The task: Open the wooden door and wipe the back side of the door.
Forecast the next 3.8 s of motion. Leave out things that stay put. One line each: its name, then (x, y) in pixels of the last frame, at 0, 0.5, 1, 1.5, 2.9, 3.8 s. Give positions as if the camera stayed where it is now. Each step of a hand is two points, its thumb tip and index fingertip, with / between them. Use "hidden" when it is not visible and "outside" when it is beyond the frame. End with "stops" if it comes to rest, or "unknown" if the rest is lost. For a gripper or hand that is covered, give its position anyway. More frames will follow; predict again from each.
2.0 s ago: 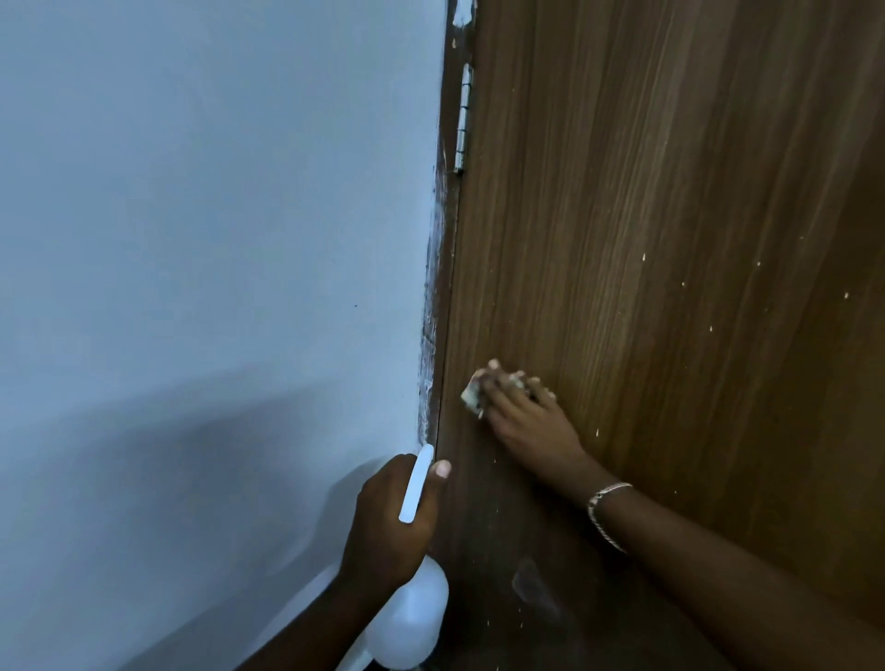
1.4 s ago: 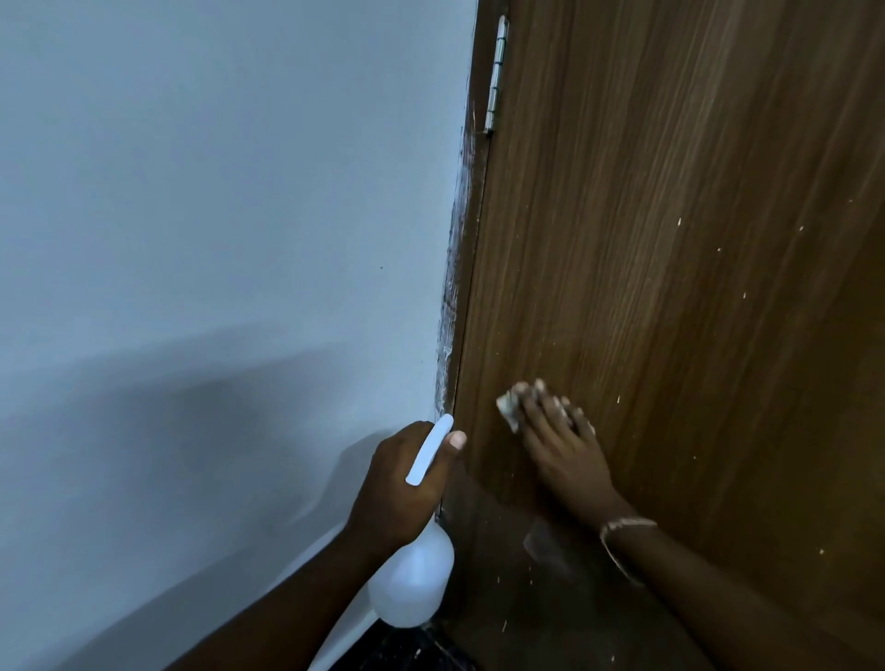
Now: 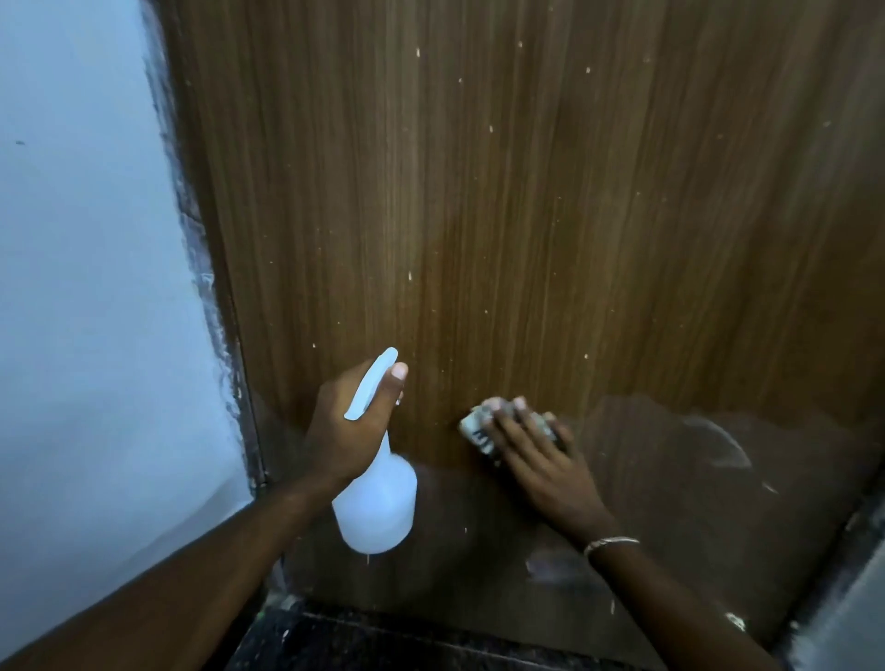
white spray bottle: (375, 480) (461, 482) (542, 531) (607, 593) (598, 570) outside
black and white checked cloth: (487, 429) (579, 430) (681, 471) (725, 408) (764, 505) (678, 506)
left hand: (396, 370)/(400, 371) (486, 369)/(491, 390) (592, 432)/(588, 438) (691, 497)/(658, 520) (655, 481)/(637, 489) (610, 643)/(582, 625)
right hand: (510, 453)/(496, 413) (591, 457)/(583, 418) (681, 511)/(677, 454) (725, 458)/(721, 395) (759, 549)/(783, 497) (683, 543)/(690, 490)

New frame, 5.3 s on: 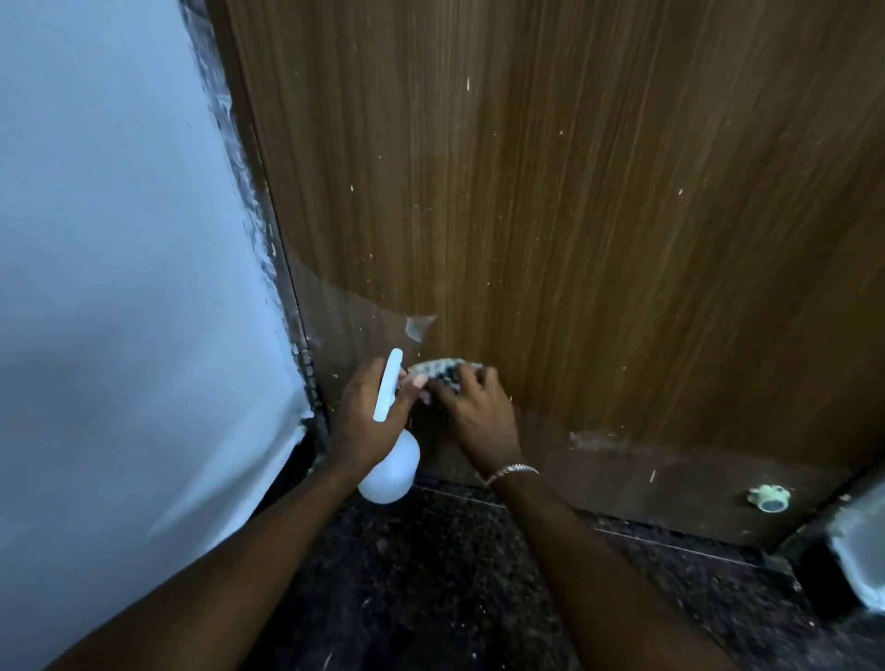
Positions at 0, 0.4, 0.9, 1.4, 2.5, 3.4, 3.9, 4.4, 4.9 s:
white spray bottle: (390, 457) (352, 450) (326, 473) (318, 456) (312, 587) (282, 500) (297, 500) (338, 484) (374, 492)
black and white checked cloth: (442, 374) (399, 314) (390, 275) (378, 376) (417, 378) (381, 463) (396, 467) (455, 476) (504, 488)
left hand: (419, 373)/(405, 386) (376, 369)/(366, 373) (352, 374)/(341, 385) (324, 363)/(322, 372) (352, 468)/(347, 495) (306, 406)/(301, 431) (325, 409)/(320, 432) (370, 391)/(365, 413) (414, 401)/(405, 425)
right hand: (452, 402)/(438, 376) (410, 350)/(406, 312) (398, 311)/(402, 268) (395, 405)/(383, 378) (432, 402)/(424, 374) (407, 486)/(418, 493) (422, 499)/(432, 506) (474, 492)/(470, 482) (520, 503)/(517, 496)

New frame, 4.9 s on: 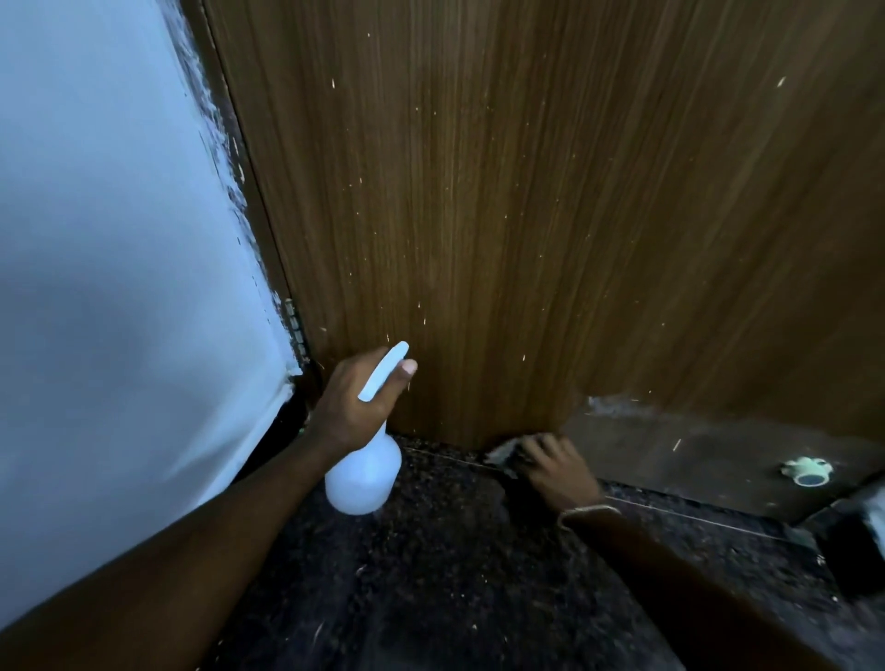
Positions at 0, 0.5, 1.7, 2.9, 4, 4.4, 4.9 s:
white spray bottle: (365, 462) (409, 461) (506, 499) (554, 480) (651, 500) (636, 493) (627, 463)
black and white checked cloth: (510, 454) (558, 465) (624, 436) (804, 416) (769, 512) (738, 505) (745, 510)
left hand: (412, 360)/(401, 388) (462, 363)/(450, 385) (582, 427)/(556, 442) (631, 412)/(593, 426) (751, 429)/(718, 443) (733, 426)/(695, 436) (720, 396)/(676, 409)
right hand: (528, 471)/(524, 463) (577, 482)/(567, 463) (620, 467)/(642, 437) (803, 434)/(838, 421) (774, 520)/(788, 503) (720, 494)/(741, 499) (751, 506)/(741, 511)

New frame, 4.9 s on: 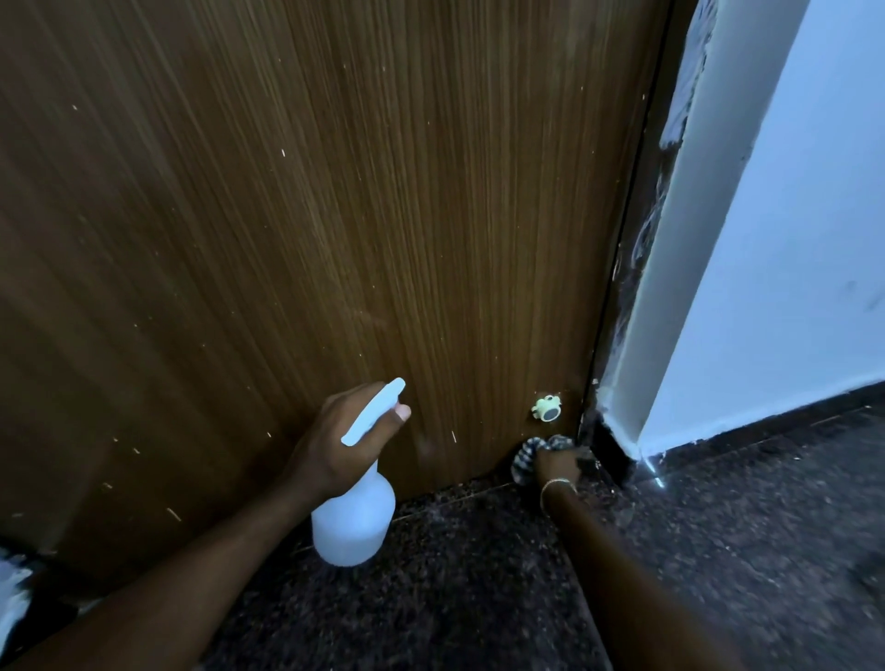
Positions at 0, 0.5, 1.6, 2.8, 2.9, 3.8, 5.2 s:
white spray bottle: (354, 504) (323, 512) (344, 578) outside hidden hidden hidden
black and white checked cloth: (536, 455) (500, 469) (544, 453) outside hidden hidden hidden
left hand: (407, 403)/(387, 428) (374, 404)/(354, 432) (413, 471)/(394, 494) unknown
right hand: (538, 450)/(535, 457) (494, 460)/(497, 465) (553, 447)/(555, 449) outside unknown

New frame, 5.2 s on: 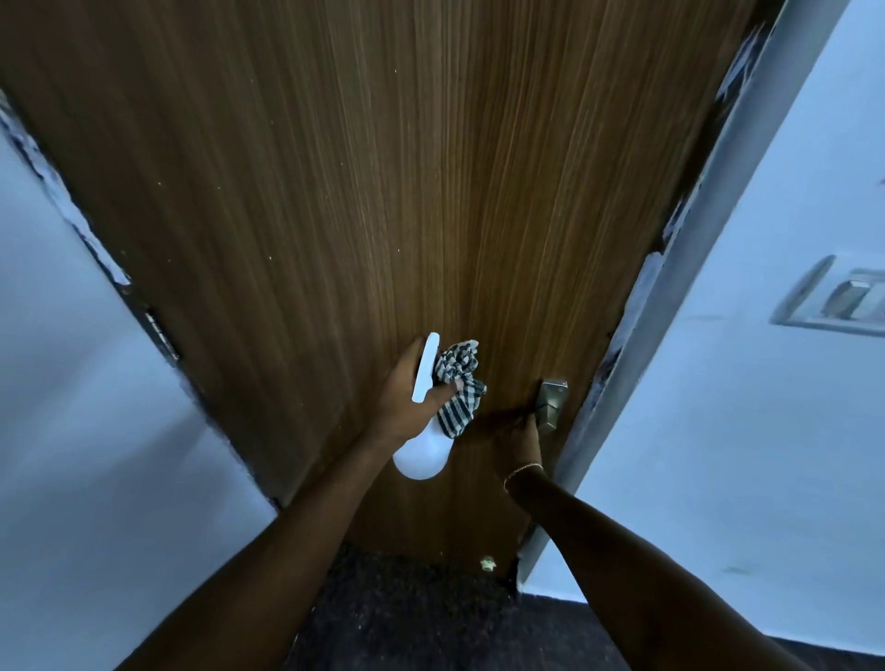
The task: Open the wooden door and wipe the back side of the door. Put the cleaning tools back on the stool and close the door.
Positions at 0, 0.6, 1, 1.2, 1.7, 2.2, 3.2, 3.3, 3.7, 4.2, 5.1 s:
white spray bottle: (425, 441) (421, 623) outside outside outside outside (384, 494) (366, 451) (339, 357) (345, 327) (350, 327)
black and white checked cloth: (459, 386) (459, 529) outside outside outside outside (424, 424) (408, 398) (377, 338) (373, 328) (371, 330)
brown wooden door: (394, 249) (389, 323) (359, 395) (344, 440) (250, 520) (55, 444) stops
left hand: (450, 382)/(427, 338) (451, 536)/(415, 474) outside/(378, 650) outside outside outside (400, 425)/(379, 430) (383, 394)/(365, 399) (350, 318)/(336, 316) (353, 307)/(339, 308) (362, 319)/(344, 310)
right hand: (504, 427)/(513, 408) (460, 524)/(459, 522) (444, 666)/(438, 613) outside outside outside (431, 437)/(429, 405) (416, 409)/(414, 380) (382, 343)/(383, 323) (378, 333)/(377, 320) (370, 338)/(377, 327)

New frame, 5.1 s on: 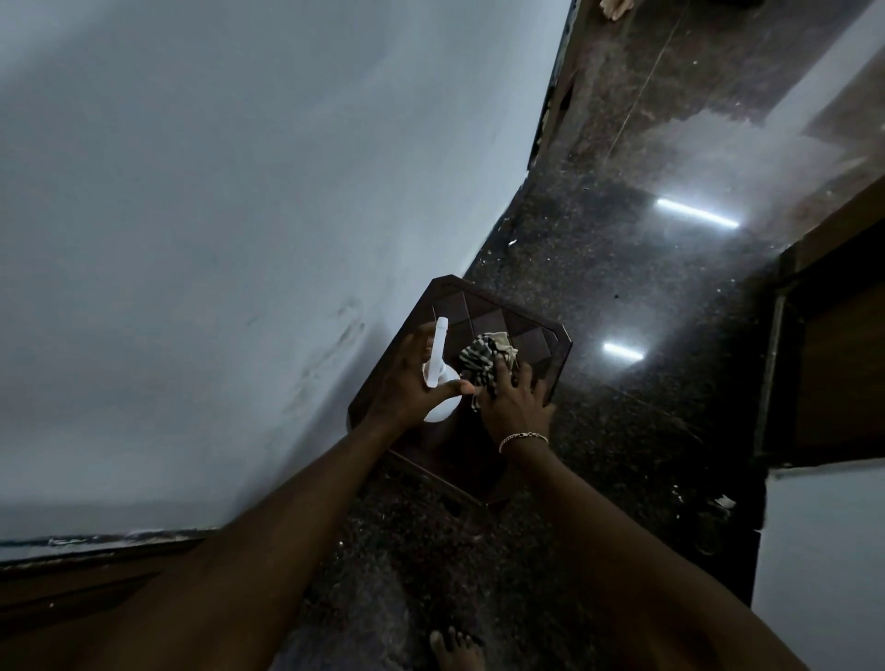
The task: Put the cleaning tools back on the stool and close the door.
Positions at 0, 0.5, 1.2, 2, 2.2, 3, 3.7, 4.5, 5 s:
white spray bottle: (440, 383) (427, 418) hidden hidden hidden hidden hidden hidden hidden
left hand: (475, 382)/(438, 322) (430, 459)/(372, 342) unknown
right hand: (480, 389)/(501, 359) (492, 397)/(521, 350) unknown

